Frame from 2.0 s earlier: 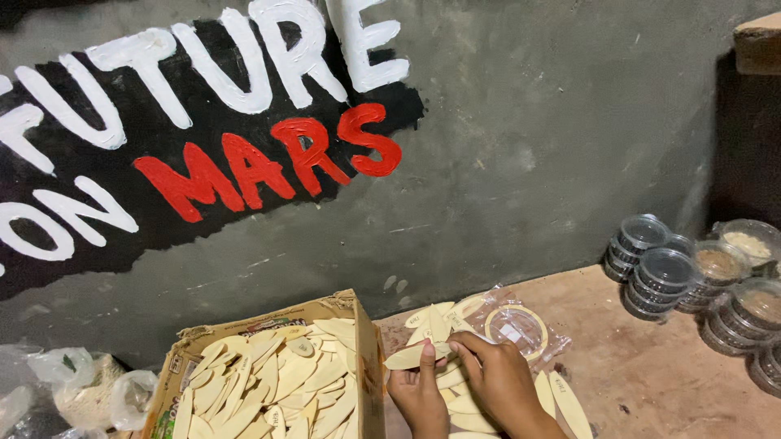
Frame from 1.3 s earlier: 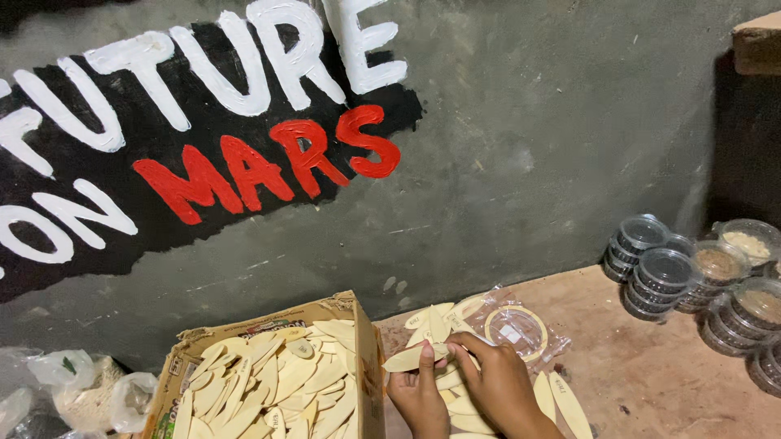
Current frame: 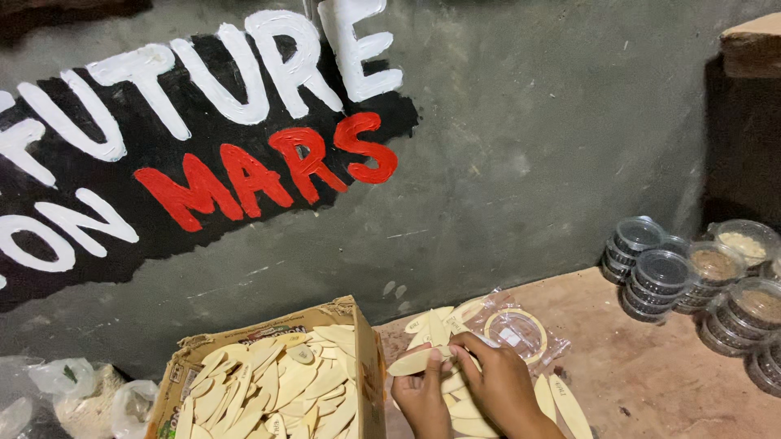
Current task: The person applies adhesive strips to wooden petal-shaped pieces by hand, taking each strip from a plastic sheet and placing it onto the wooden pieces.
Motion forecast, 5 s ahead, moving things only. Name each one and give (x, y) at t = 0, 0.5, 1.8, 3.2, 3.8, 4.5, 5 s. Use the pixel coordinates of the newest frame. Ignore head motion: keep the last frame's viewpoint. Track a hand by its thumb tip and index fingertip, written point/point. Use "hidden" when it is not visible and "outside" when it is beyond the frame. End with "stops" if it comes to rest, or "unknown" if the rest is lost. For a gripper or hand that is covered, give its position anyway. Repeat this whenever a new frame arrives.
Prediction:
wooden petal-shaped piece: (419, 360) (413, 361) (413, 364) (441, 365) (437, 370) (429, 369) (423, 362)
thin roll of adhesive tape: hidden (466, 361) (475, 364) (482, 355) (475, 347) (462, 338) (456, 358)
left hand: (434, 353)/(428, 347) (436, 349)/(430, 343) (437, 351)/(428, 351) (459, 355)/(460, 348) (449, 353)/(447, 366) (422, 345)/(425, 359) (441, 348)/(436, 344)
right hand: (454, 351)/(453, 351) (455, 358)/(445, 346) (451, 351)/(445, 350) (466, 350)/(464, 349) (460, 351)/(459, 358) (451, 358)/(450, 357) (450, 352)/(438, 346)

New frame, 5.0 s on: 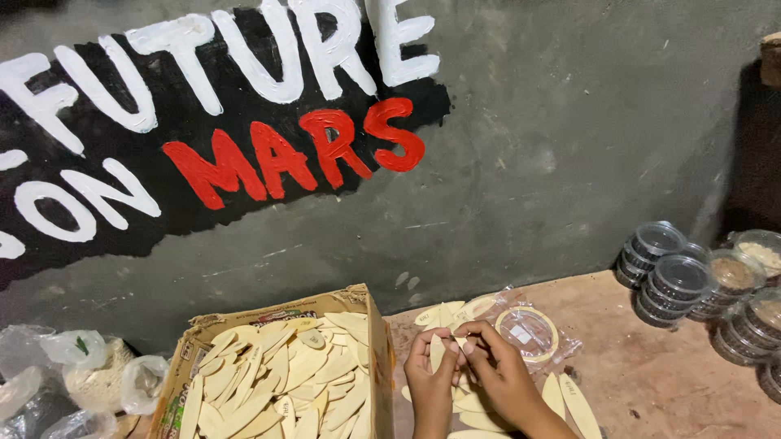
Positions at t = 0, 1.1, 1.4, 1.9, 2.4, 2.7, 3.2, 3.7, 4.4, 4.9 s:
thin roll of adhesive tape: (472, 351) hidden hidden (480, 334) hidden hidden hidden hidden hidden (494, 350)
left hand: (455, 341)/(450, 337) (447, 345)/(450, 347) (439, 349)/(442, 352) (428, 355)/(427, 349) (449, 339)/(451, 343) (451, 339)/(452, 340) (452, 347)/(453, 343) (455, 341)/(453, 343) (438, 347)/(443, 340) (434, 346)/(437, 343)
right hand: (467, 345)/(453, 338) (457, 351)/(448, 347) (447, 357)/(445, 363) (466, 343)/(461, 346) (465, 344)/(464, 347) (466, 344)/(464, 349) (466, 344)/(466, 350) (463, 351)/(464, 352) (458, 363)/(461, 348) (462, 348)/(463, 349)

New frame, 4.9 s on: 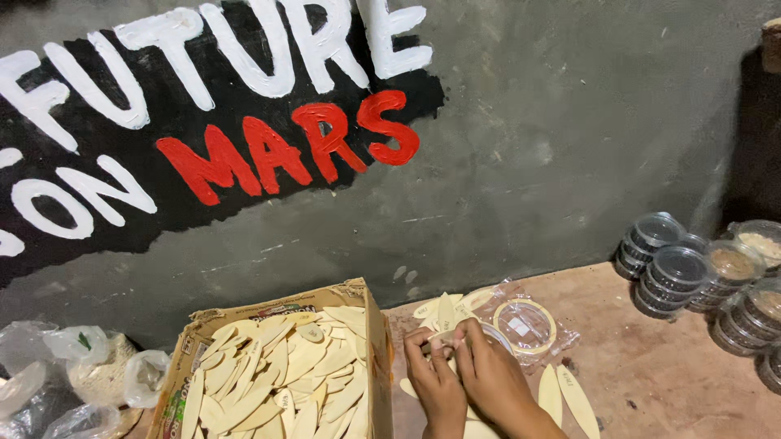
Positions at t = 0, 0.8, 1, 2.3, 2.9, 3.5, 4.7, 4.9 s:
left hand: (431, 341)/(434, 338) (445, 340)/(445, 335) (450, 340)/(450, 337) (442, 336)/(449, 339) (440, 338)/(445, 341) (435, 343)/(439, 336) (435, 342)/(438, 349) (435, 343)/(439, 346)
right hand: (458, 342)/(459, 343) (459, 337)/(456, 335) (461, 339)/(457, 335) (461, 336)/(462, 339) (460, 341)/(459, 337) (464, 342)/(454, 310) (462, 334)/(460, 337) (462, 336)/(460, 337)

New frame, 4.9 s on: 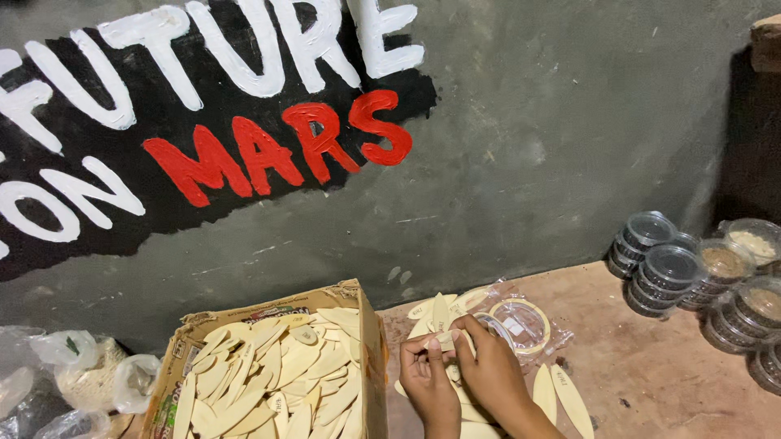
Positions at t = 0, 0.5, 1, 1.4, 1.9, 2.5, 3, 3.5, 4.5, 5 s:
left hand: (430, 343)/(434, 346) (442, 339)/(444, 333) (430, 342)/(432, 335) (424, 338)/(427, 335) (428, 340)/(429, 336) (440, 338)/(440, 335) (432, 335)/(427, 334) (433, 339)/(426, 339) (446, 338)/(423, 325) (426, 335)/(438, 328)
right hand: (456, 335)/(455, 336) (454, 339)/(453, 333) (455, 336)/(451, 316) (451, 340)/(450, 342) (452, 340)/(452, 342) (451, 346)/(452, 337) (452, 340)/(445, 318) (458, 338)/(450, 330) (460, 338)/(457, 340) (457, 340)/(453, 341)

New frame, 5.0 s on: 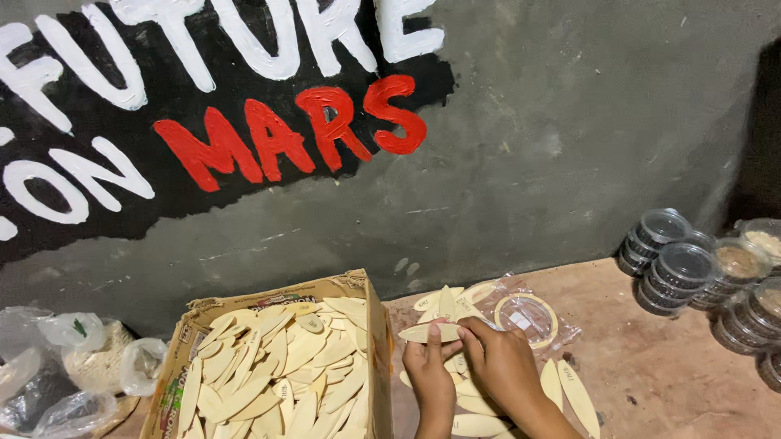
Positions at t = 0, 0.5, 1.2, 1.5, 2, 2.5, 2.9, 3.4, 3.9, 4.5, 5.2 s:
thin roll of adhesive tape: hidden hidden (482, 344) (483, 343) (482, 342) (478, 339) (476, 343) (484, 324) (499, 317) (493, 319) (489, 315)
left hand: (431, 327)/(444, 320) (442, 328)/(435, 324) (442, 330)/(435, 329) (443, 329)/(436, 323) (457, 328)/(451, 325) (459, 330)/(449, 318) (450, 332)/(420, 316) (452, 333)/(412, 309) (445, 335)/(437, 326) (411, 358)/(424, 319) (330, 383)/(318, 375)
right hand: (463, 332)/(458, 334) (469, 338)/(450, 330) (464, 335)/(461, 341) (463, 332)/(461, 344) (462, 330)/(460, 343) (463, 335)/(464, 333) (457, 337)/(461, 342) (459, 343)/(461, 340) (493, 309)/(489, 310) (492, 307)/(488, 304) (494, 306)/(484, 297)

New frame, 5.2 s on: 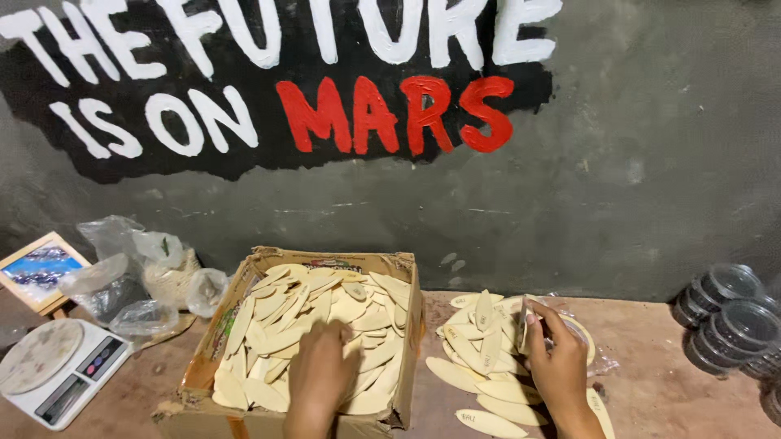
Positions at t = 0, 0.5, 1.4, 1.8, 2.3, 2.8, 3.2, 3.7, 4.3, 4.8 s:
thin roll of adhesive tape: (526, 326) (524, 330) (496, 349) (495, 349) (498, 350) (508, 349) (518, 354) (489, 350) (514, 336) (520, 335)
wooden petal-shaped piece: hidden (325, 330) (465, 333) (463, 336) (456, 335) (466, 344) (456, 335) (457, 352) (483, 317) (474, 313)
left hand: (361, 349)/(351, 339) (350, 317)/(350, 305) (495, 328)/(492, 314) (493, 330)/(489, 332) (480, 324)/(481, 328) (490, 333)/(495, 334) (467, 330)/(461, 314) (431, 323)/(439, 323) (497, 331)/(489, 328) (461, 325)/(464, 303)
right hand: (533, 318)/(523, 308) (530, 319)/(521, 306) (502, 335)/(485, 318) (501, 334)/(487, 318) (476, 346)/(476, 309) (493, 341)/(489, 344) (515, 328)/(511, 348) (475, 349)/(470, 353) (502, 331)/(498, 337) (518, 324)/(518, 348)

